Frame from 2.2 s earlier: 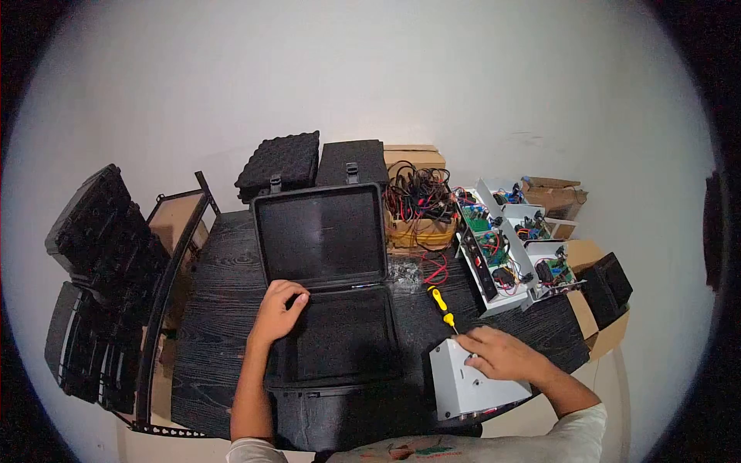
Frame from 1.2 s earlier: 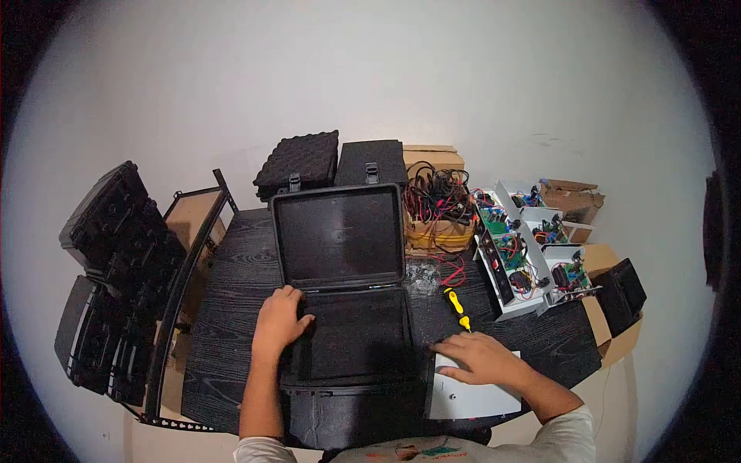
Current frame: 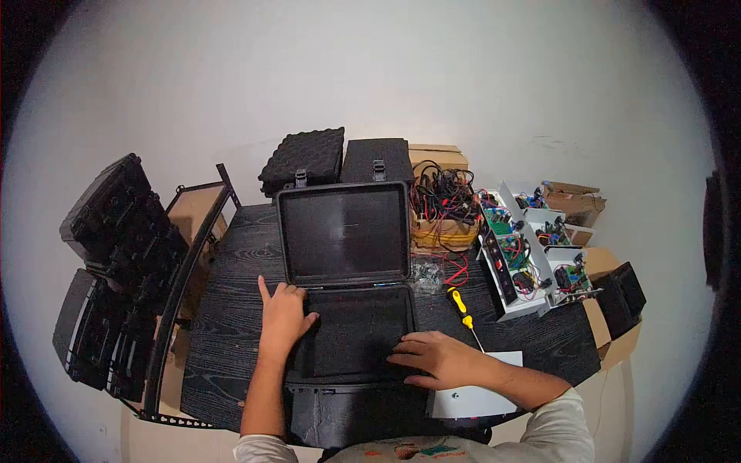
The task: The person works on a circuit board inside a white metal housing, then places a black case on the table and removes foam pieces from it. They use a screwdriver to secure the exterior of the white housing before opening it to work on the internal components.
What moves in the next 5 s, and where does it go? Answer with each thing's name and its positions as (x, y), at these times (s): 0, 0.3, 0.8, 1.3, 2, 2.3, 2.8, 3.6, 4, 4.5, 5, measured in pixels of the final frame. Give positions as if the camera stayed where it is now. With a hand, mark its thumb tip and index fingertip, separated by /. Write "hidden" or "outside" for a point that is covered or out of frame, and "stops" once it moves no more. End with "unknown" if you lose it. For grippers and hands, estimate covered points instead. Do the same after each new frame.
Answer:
black foam frame: (350, 335) (350, 335) (350, 334) (372, 299) (391, 257) (483, 190) (644, 223) (628, 279) stops
flat black foam sheet: hidden hidden hidden (355, 348) (355, 348) (355, 348) (355, 348) (354, 342) (354, 342) (361, 276) (400, 179)
left hand: (312, 316)/(302, 296) (311, 317)/(302, 298) (310, 316)/(304, 300) (306, 296)/(288, 290) (335, 299)/(317, 296) (356, 313)/(345, 297) (362, 330)/(356, 318) (346, 339)/(327, 319) (344, 330)/(318, 312) (313, 283)/(313, 280) (342, 292)/(336, 268)
right hand: (409, 382)/(393, 358) (410, 382)/(395, 360) (411, 382)/(404, 369) (455, 321)/(447, 297) (390, 342)/(368, 311) (496, 279)/(481, 245) (639, 258)/(640, 235) (624, 265)/(629, 248) (531, 273)/(527, 257) (436, 355)/(435, 342) (440, 215)/(446, 186)

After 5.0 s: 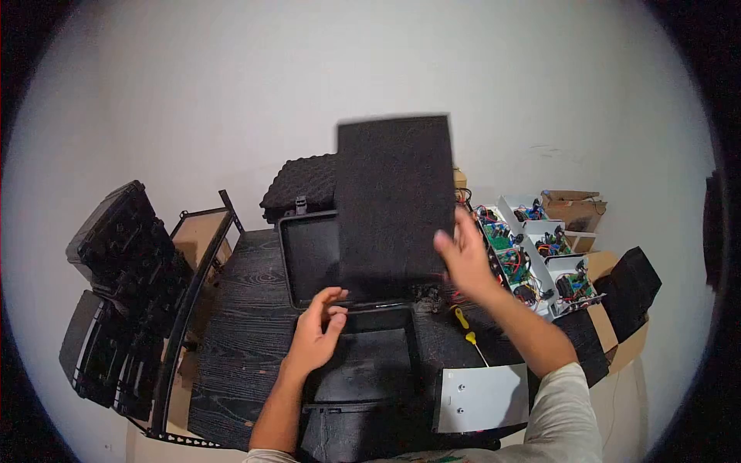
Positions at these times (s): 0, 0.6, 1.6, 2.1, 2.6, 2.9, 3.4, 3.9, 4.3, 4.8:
black hard plastic case: (353, 308) (353, 308) (351, 307) (347, 355) (355, 357) (353, 359) (343, 355) (258, 352) (55, 342) (63, 326)
flat black foam sheet: (396, 203) (377, 155) (377, 181) stops
left hand: (344, 314)/(337, 292) (359, 332)/(356, 320) (342, 320)/(340, 310) (263, 357)/(263, 322) (327, 422)/(299, 367) (294, 394)/(288, 365) (291, 410)/(286, 380) (201, 433)/(220, 398) unknown
right hand: (436, 237)/(441, 208) (402, 165)/(402, 157) (385, 209)/(387, 201) (431, 385)/(414, 364) (419, 401)/(414, 352) (403, 418)/(401, 354) (406, 409)/(388, 366) (406, 397)/(387, 358) (444, 383)/(429, 361) (451, 384)/(437, 362)

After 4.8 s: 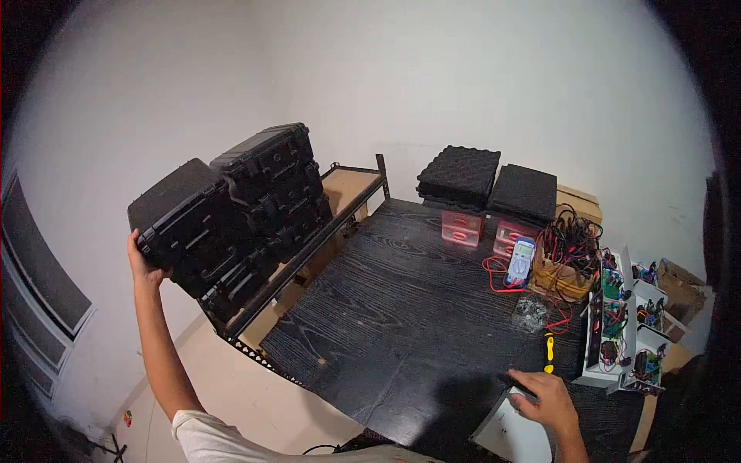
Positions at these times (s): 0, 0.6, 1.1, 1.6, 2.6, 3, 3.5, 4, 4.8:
white metal housing: (515, 432) (516, 432) (522, 431) (486, 414) (468, 351) (467, 350) (502, 318) (498, 321) (506, 321)
black hard plastic case: (188, 220) (191, 221) (203, 214) stops
yellow and black screwdriver: (550, 363) (550, 363) (550, 363) (550, 363) (550, 363) (550, 369) (550, 369) (559, 355) (586, 288)
left hand: (134, 229)/(156, 227) (133, 224)/(140, 233) (172, 227)/(154, 209) (265, 258)/(259, 230) (465, 389)/(496, 337) (474, 384)/(518, 337) (491, 353)/(508, 280) (486, 354)/(504, 287) (507, 342)/(520, 331)
right hand: (514, 399)/(515, 374) (512, 429)/(525, 388) outside/(527, 408) (484, 448)/(482, 394) (529, 362)/(540, 342) (547, 377)/(552, 364) (551, 379)/(555, 363) (558, 369)/(560, 363) (611, 271)/(606, 233)

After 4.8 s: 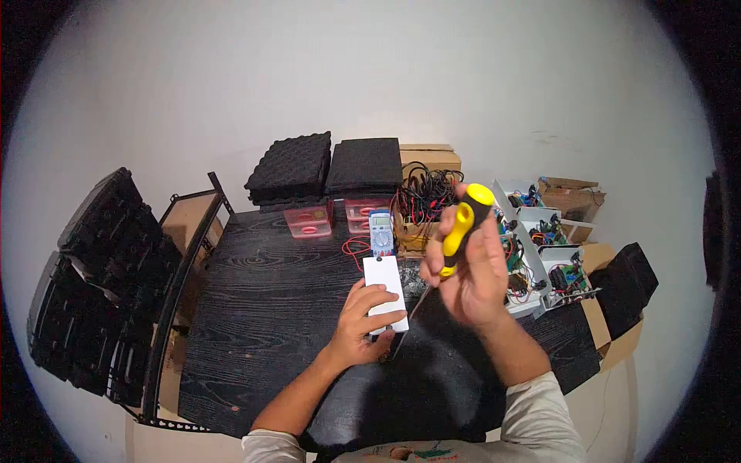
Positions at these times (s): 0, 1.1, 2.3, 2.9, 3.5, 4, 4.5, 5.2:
yellow and black screwdriver: (454, 255) (413, 264) (418, 256) (419, 273) (414, 267) (412, 284) (406, 271) (397, 274)
right hand: (481, 228)/(461, 185) (431, 267)/(402, 236) (428, 268)/(398, 253) (454, 266)/(399, 283) (441, 255)/(396, 245) (450, 253)/(392, 279) (442, 267)/(379, 271) (424, 269)/(383, 254)

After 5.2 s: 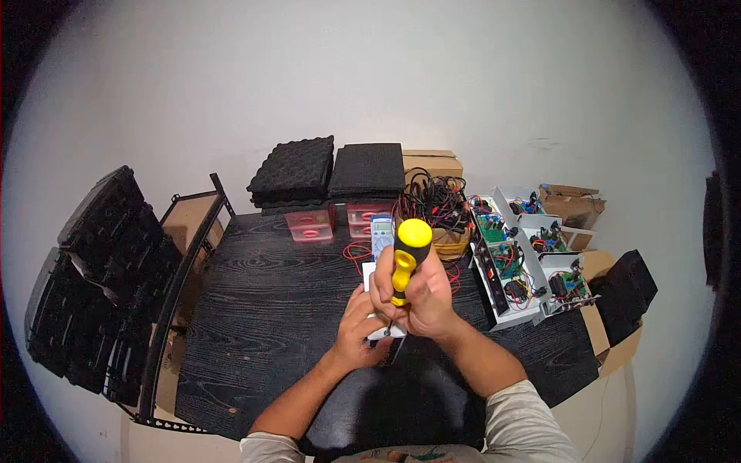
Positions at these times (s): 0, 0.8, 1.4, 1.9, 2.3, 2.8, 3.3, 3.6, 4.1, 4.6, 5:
yellow and black screwdriver: (402, 279) (405, 286) (398, 277) (403, 281) (407, 274) (404, 285) (396, 283) (400, 283) (398, 296) (405, 296) (404, 295)
right hand: (428, 274)/(387, 258) (430, 284)/(377, 271) (411, 279)/(379, 262) (431, 277)/(391, 247) (432, 270)/(386, 247) (440, 258)/(374, 266) (425, 276)/(369, 264) (426, 284)/(366, 272) (429, 271)/(368, 269) (435, 264)/(383, 280) (438, 277)/(370, 262)

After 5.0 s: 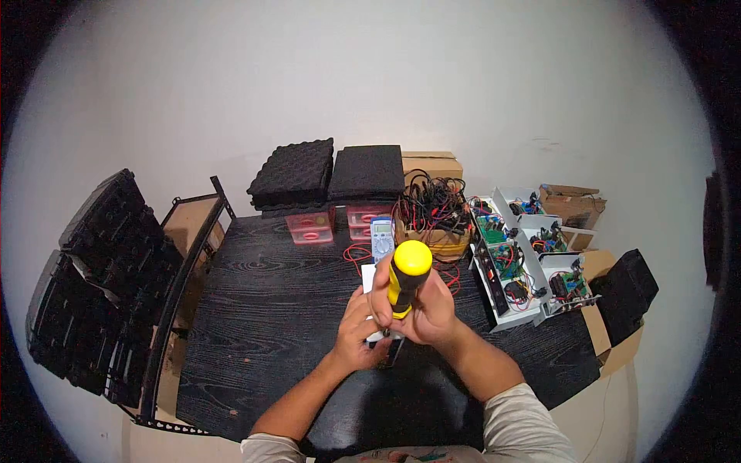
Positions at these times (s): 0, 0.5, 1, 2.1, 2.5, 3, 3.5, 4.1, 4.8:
yellow and black screwdriver: (402, 296) (400, 286) (400, 287) (420, 271) (483, 236) (482, 238) (451, 218) (400, 204) (384, 206)
left hand: (389, 339)/(391, 321) (389, 337)/(394, 319) (390, 337)/(392, 325) (390, 344)/(396, 334) (388, 346)/(405, 336) (393, 258)/(401, 248) (388, 278)/(399, 256) (387, 278)/(393, 263) (388, 278)/(388, 269)
right hand: (435, 278)/(368, 264) (430, 281)/(375, 274) (424, 276)/(374, 258) (443, 263)/(391, 242) (508, 216)/(482, 185) (506, 219)/(478, 200) (481, 199)/(445, 189) (424, 181)/(391, 180) (402, 179)/(375, 188)

